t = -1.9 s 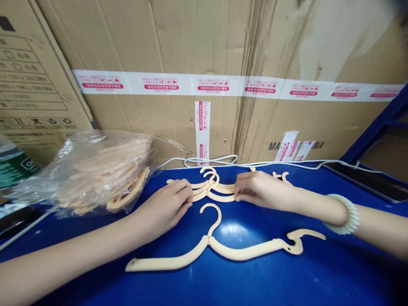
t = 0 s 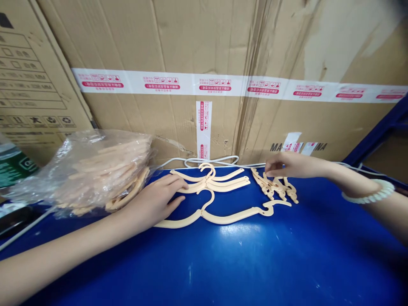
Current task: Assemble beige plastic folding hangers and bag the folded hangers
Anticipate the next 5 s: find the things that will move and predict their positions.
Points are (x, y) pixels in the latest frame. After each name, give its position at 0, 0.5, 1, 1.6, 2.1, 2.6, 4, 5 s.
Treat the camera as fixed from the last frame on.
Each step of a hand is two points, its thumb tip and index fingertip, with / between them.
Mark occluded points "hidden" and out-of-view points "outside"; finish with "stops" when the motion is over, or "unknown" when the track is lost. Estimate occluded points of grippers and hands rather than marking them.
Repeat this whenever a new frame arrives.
beige folding hanger: (207, 186) (207, 187) (207, 188) (208, 178) (208, 252) (203, 251) (203, 243) (200, 228)
beige hanger end piece: hidden hidden (276, 178) (272, 154) (299, 227) (329, 244) (327, 240) (283, 223)
left hand: (182, 195)/(188, 192) (183, 193)/(189, 191) (182, 193)/(188, 192) (181, 187)/(184, 186) (164, 271)/(163, 272) (167, 280)/(164, 283) (171, 283)/(169, 283) (152, 255)/(166, 247)
right hand: (267, 175)/(269, 178) (275, 195)/(274, 189) (272, 177)/(274, 177) (283, 143)/(278, 148) (302, 223)/(282, 218) (290, 255)/(291, 238) (287, 267)/(294, 251) (282, 225)/(280, 219)

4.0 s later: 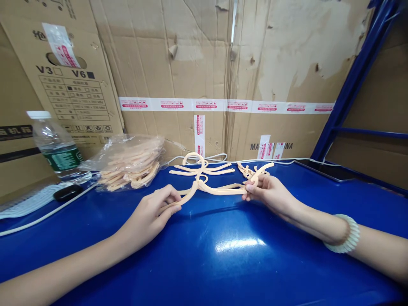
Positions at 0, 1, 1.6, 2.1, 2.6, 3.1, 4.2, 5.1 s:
beige hanger end piece: (259, 173) (251, 185) (250, 192) (253, 194) stops
left hand: (180, 203)/(179, 206) (168, 197)/(175, 197) (170, 196)/(178, 195) (171, 197)/(178, 197) (171, 198)/(176, 195) (167, 197)/(175, 195) (167, 198)/(174, 195) (172, 186)/(178, 179)
right hand: (241, 188)/(249, 188) (249, 185)/(251, 185) (246, 196)/(245, 195) (252, 198)/(247, 186) (255, 196)/(250, 189) (254, 193)/(252, 191) (254, 192)/(254, 193) (254, 166)/(252, 168)

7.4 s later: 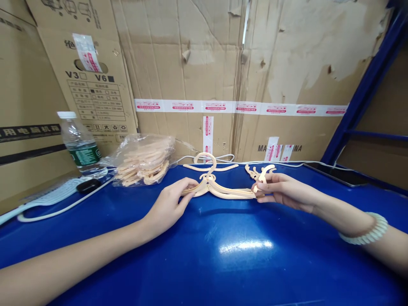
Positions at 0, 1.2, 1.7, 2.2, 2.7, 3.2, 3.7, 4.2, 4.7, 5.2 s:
beige folding hanger: (208, 180) (209, 186) (208, 183) (208, 183) (208, 183) (203, 175) (209, 188) (209, 191) (209, 192) (212, 192)
beige hanger end piece: (263, 174) (266, 175) (270, 174) (269, 174) (268, 174) (271, 170) (267, 198) (266, 198) (266, 193) (268, 192)
left hand: (194, 192)/(200, 189) (196, 196)/(203, 193) (197, 195)/(205, 193) (195, 196)/(204, 192) (197, 196)/(205, 191) (192, 190)/(195, 186) (192, 199)/(193, 201) (189, 201)/(192, 194) (179, 195)/(185, 191) (183, 196)/(187, 193)
right hand: (256, 186)/(260, 188) (252, 189)/(261, 188) (254, 184)/(263, 186) (253, 187)/(262, 187) (251, 186)/(260, 186) (265, 171)/(262, 172) (268, 198)/(270, 198) (261, 195)/(258, 188) (254, 201)/(245, 190) (256, 199)/(250, 192)

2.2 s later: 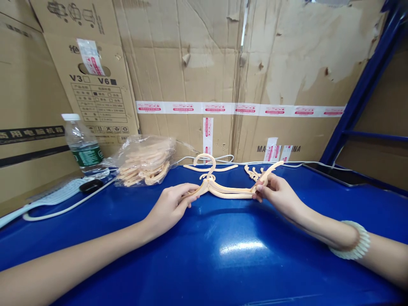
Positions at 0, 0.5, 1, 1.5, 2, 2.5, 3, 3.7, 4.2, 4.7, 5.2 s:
beige folding hanger: (208, 183) (208, 183) (203, 175) (208, 188) (208, 191) (209, 191) stops
beige hanger end piece: (267, 174) (266, 174) (269, 170) (266, 198) (264, 198) (265, 193) (266, 192) stops
left hand: (195, 195)/(204, 192) (196, 195)/(204, 191) (192, 190)/(195, 186) (192, 199)/(193, 201) (189, 200)/(192, 194) (180, 195)/(185, 191) (183, 196)/(187, 193) (188, 192)/(193, 191) (187, 193)/(193, 191) (186, 188)/(193, 186) (194, 168)/(203, 168)
right hand: (252, 186)/(260, 187) (249, 186)/(258, 186) (263, 171)/(260, 172) (266, 197)/(268, 197) (259, 195)/(256, 187) (252, 200)/(244, 190) (255, 199)/(249, 191) (263, 177)/(258, 180) (266, 175)/(260, 178) (269, 172)/(263, 175) (242, 165)/(235, 166)

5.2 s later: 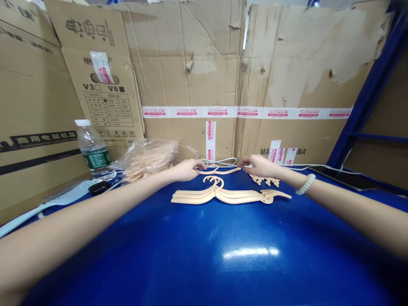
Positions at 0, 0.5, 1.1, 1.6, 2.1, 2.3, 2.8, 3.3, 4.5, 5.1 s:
beige folding hanger: (214, 171) (215, 171) (213, 163) (212, 178) (212, 177) (210, 176) (211, 180) (212, 183) (206, 176) (213, 195)
beige hanger end piece: (256, 178) (256, 178) (256, 178) (253, 174) (253, 173) (262, 161) (252, 171) (263, 176) (266, 171) (273, 202)
left hand: (197, 171)/(206, 171) (204, 174)/(204, 171) (198, 170)/(199, 171) (193, 194)/(199, 194) (192, 194)/(200, 192) (192, 194)/(199, 191) (191, 195)/(201, 190) (191, 195)/(200, 192) (193, 193)/(198, 189) (191, 206)/(193, 209)
right hand: (245, 168)/(238, 169) (240, 170)/(234, 170) (244, 166)/(246, 166) (256, 180)/(251, 179) (255, 176)/(253, 178) (266, 158)/(263, 160) (253, 180)/(258, 177) (256, 186)/(260, 188) (260, 169)/(256, 171) (274, 201)/(275, 200)

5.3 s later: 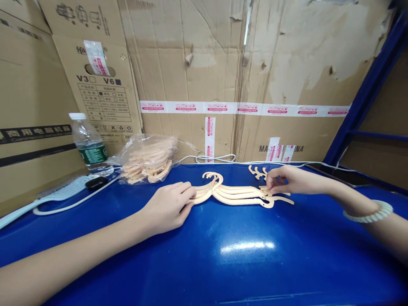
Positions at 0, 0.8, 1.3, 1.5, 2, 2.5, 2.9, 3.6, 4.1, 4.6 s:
beige hanger end piece: (273, 201) hidden hidden hidden hidden hidden (270, 190) stops
left hand: (191, 200)/(192, 203) (192, 196)/(201, 187) (191, 196)/(200, 189) stops
right hand: (266, 192)/(271, 193) (252, 195)/(246, 187) (251, 194)/(245, 185) (251, 194)/(244, 185) (251, 194)/(244, 185) (249, 195)/(243, 185) (252, 180)/(247, 176) (270, 160)/(264, 170) (273, 159)/(268, 169) (277, 154)/(273, 166)

